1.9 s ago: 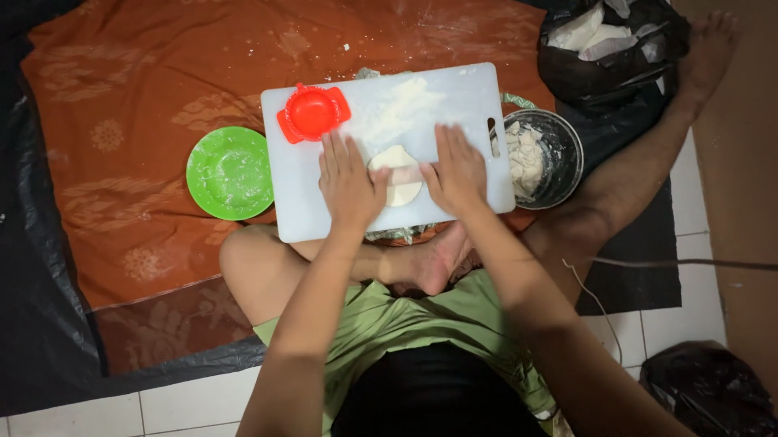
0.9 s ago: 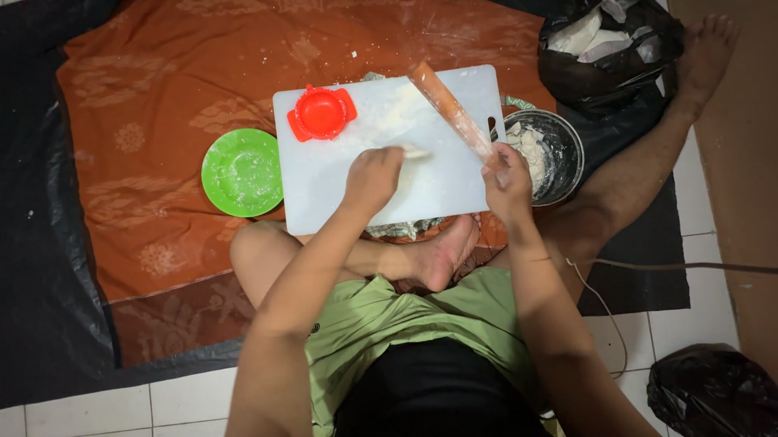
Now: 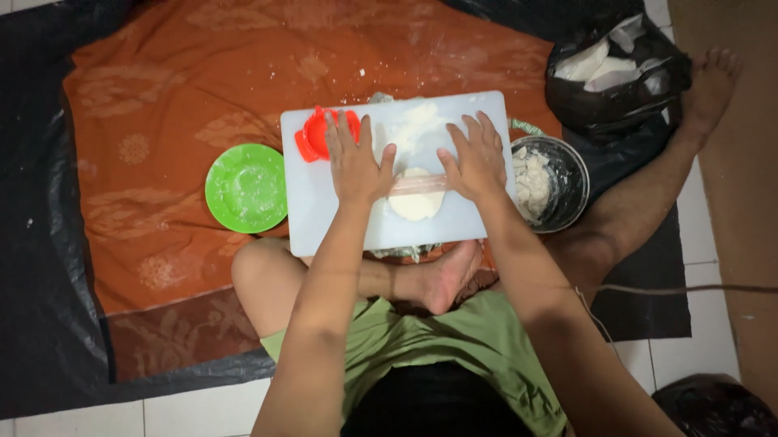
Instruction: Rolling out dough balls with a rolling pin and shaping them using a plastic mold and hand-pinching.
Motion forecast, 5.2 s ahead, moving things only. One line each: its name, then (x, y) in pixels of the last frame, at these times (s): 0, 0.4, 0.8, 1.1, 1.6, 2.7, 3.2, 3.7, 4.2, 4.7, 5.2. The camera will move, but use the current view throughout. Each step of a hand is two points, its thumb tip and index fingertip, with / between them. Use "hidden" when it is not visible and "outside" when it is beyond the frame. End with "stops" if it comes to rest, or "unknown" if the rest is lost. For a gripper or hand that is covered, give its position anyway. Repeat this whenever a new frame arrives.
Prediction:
wooden rolling pin: (419, 185) (424, 184) (426, 192) (422, 179) (418, 200) (413, 164) (421, 169) (419, 192) (416, 130) (417, 177) (456, 126)
left hand: (394, 145)/(366, 120) (409, 174)/(374, 139) (417, 188)/(387, 151) (410, 156)/(380, 126) (395, 195)/(377, 168) (383, 138)/(349, 107) (399, 155)/(358, 119) (404, 207)/(368, 173) (395, 97)/(363, 67) (399, 183)/(369, 149) (404, 180)/(374, 149)
right hand: (442, 150)/(450, 128) (442, 163)/(451, 138) (446, 187)/(457, 155) (438, 160)/(450, 127) (436, 199)/(448, 165) (435, 127)/(445, 108) (442, 146)/(453, 126) (442, 204)/(456, 165) (436, 91)/(444, 80) (442, 167)/(446, 145) (482, 177)/(494, 157)

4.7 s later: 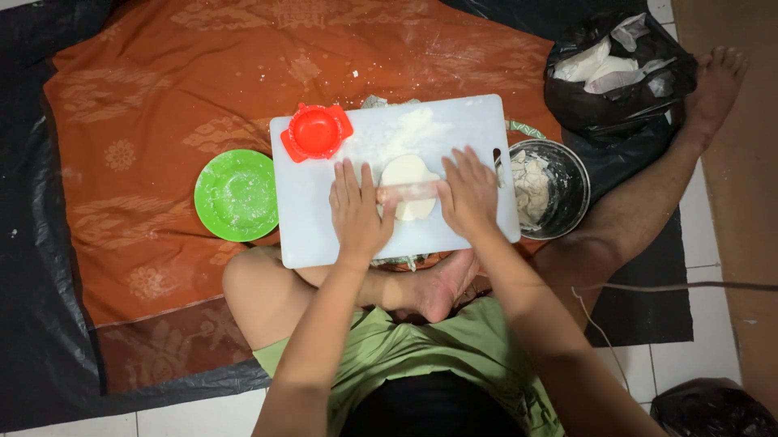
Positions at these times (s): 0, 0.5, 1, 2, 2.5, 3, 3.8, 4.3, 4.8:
wooden rolling pin: (415, 192) (453, 141) (484, 133) (420, 196) (427, 210) (428, 210) (428, 194) (423, 215) (420, 187)
flat white dough disc: (408, 187) (408, 187) (416, 185) (417, 200) stops
left hand: (396, 198)/(366, 165) (402, 195)/(372, 164) (403, 170)/(398, 167) (398, 164)/(375, 136) (409, 191)/(380, 160) (412, 183)/(388, 154) (416, 171)/(389, 140) (406, 215)/(377, 185) (397, 162)/(367, 131)
right hand: (439, 182)/(443, 159) (479, 191)/(491, 171) (485, 197)/(499, 180) (441, 162)/(446, 138) (450, 190)/(457, 159) (456, 216)/(464, 184) (455, 167)/(469, 137) (444, 210)/(455, 181) (441, 153)/(450, 131)

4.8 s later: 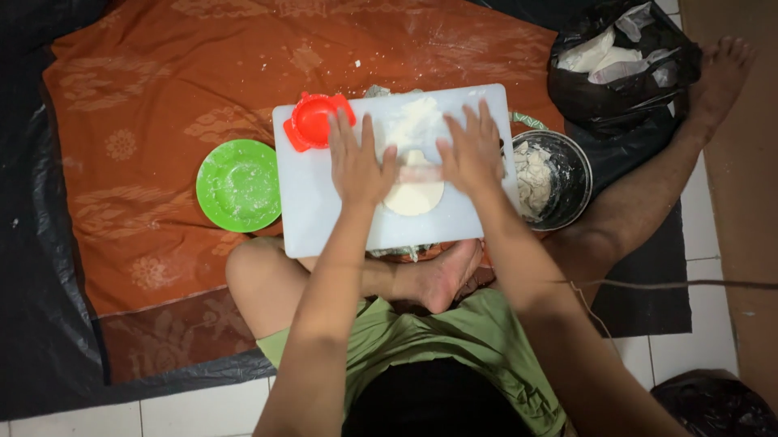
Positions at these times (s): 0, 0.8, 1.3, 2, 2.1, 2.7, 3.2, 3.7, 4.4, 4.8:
wooden rolling pin: (418, 174) (420, 169) (423, 187) (474, 140) (477, 139) (450, 167) (428, 183) (429, 198) (430, 206) (421, 169)
flat white dough disc: (413, 186) (413, 186) (413, 186) (421, 170) (421, 166) (418, 199) stops
left hand: (396, 148)/(367, 118) (403, 157)/(375, 130) (426, 236)/(421, 219) (418, 192)/(421, 178) (421, 183)/(420, 177) (374, 203)/(355, 185) (400, 151)/(373, 127) (408, 181)/(377, 148) (408, 196)/(380, 165) (398, 132)/(371, 103)
right hand: (439, 140)/(447, 119) (435, 141)/(450, 119) (454, 200)/(462, 183) (500, 178)/(511, 163) (503, 176)/(513, 162) (482, 193)/(490, 194) (448, 145)/(462, 128) (453, 176)/(457, 144) (455, 185)/(453, 158) (441, 125)/(449, 111)

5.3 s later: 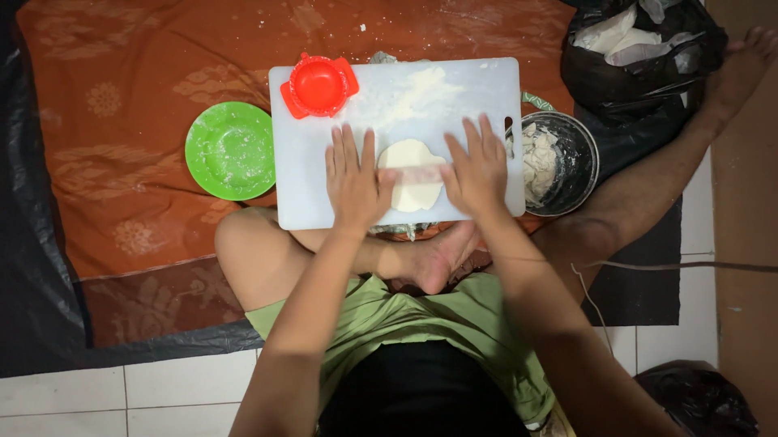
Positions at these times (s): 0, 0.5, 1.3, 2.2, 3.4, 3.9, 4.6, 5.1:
wooden rolling pin: (416, 175) (418, 193) (409, 191) (416, 171) (421, 159) (438, 85) (448, 88) (448, 88)
flat white dough disc: (411, 175) (411, 175) (411, 175) (411, 175) (411, 175) (425, 150) (461, 154) (458, 151)
red plastic dumpling mold: (319, 86) (319, 86) (319, 86) (319, 86) (319, 86) (319, 86) (319, 86) (324, 101)
left hand: (395, 171)/(370, 132) (402, 206)/(369, 169) (398, 208)/(360, 173) (399, 173)/(359, 143) (369, 170)/(350, 139) (418, 158)/(395, 129) (449, 137)/(448, 130) (340, 133)/(334, 124)
right hand: (441, 162)/(446, 135) (444, 205)/(441, 168) (440, 215)/(445, 173) (443, 166)/(453, 135) (458, 170)/(452, 155) (473, 119)/(481, 90) (519, 136)/(469, 126) (522, 142)/(473, 125)

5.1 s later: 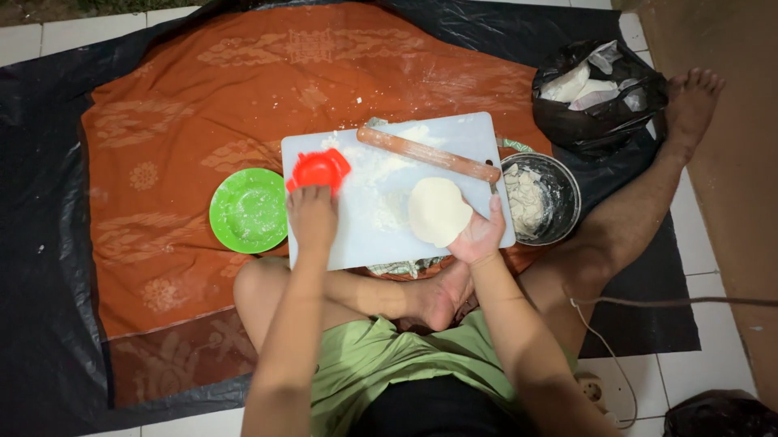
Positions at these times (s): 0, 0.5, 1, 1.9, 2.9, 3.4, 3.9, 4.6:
flat white dough disc: (439, 211) (485, 210) (390, 226) (395, 224) (394, 226) (412, 232) (413, 236) (406, 226)
red plastic dumpling mold: (319, 174) (397, 216) (411, 203) (420, 207) (431, 211) stops
left hand: (334, 200)/(329, 192) (419, 237)/(413, 224) (372, 210)/(384, 205) (374, 227)/(360, 213) (388, 226)/(362, 208) (407, 224)/(400, 217) (407, 223)/(400, 217) (400, 221)/(385, 211)
right hand: (500, 199)/(454, 186) (524, 196)/(497, 182) (422, 236)/(430, 211) (424, 223)/(433, 210) (403, 211)/(401, 186) (414, 224)/(423, 194) (411, 223)/(416, 208) (416, 221)/(434, 185)

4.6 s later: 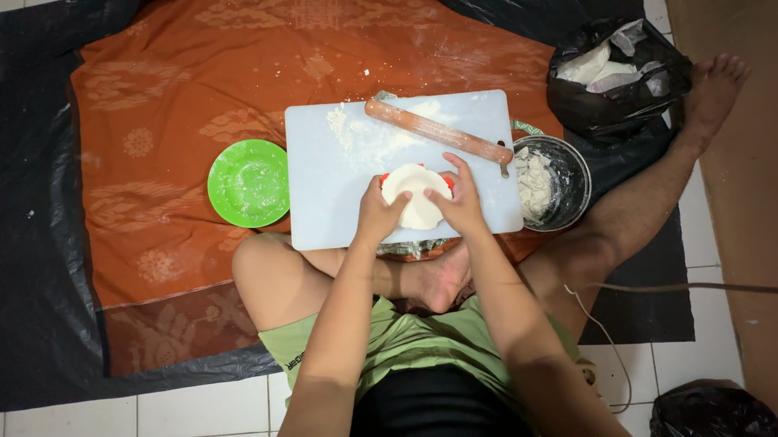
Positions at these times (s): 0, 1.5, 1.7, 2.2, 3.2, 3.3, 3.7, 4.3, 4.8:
flat white dough disc: (416, 197) (416, 214) (416, 213) (413, 207) (411, 186) (413, 188) (422, 201) (441, 197) (430, 187)
red plastic dumpling mold: (444, 183) (438, 194) (439, 194) (441, 194) (408, 188) (410, 188) (418, 210) (438, 203) (423, 192)
left hand: (410, 191)/(395, 180) (406, 194)/(402, 187) (407, 193)/(400, 186) (402, 195)/(393, 187) (368, 188)/(377, 174) (381, 192)/(380, 173) (428, 224)/(408, 192) (451, 212)/(432, 196) (431, 202)/(424, 187)
right hand: (427, 192)/(448, 154) (422, 201)/(428, 175) (422, 201)/(429, 173) (422, 198)/(434, 166) (440, 185)/(450, 157) (437, 190)/(448, 159) (459, 182)/(421, 189) (490, 167)/(455, 193) (432, 195)/(435, 167)

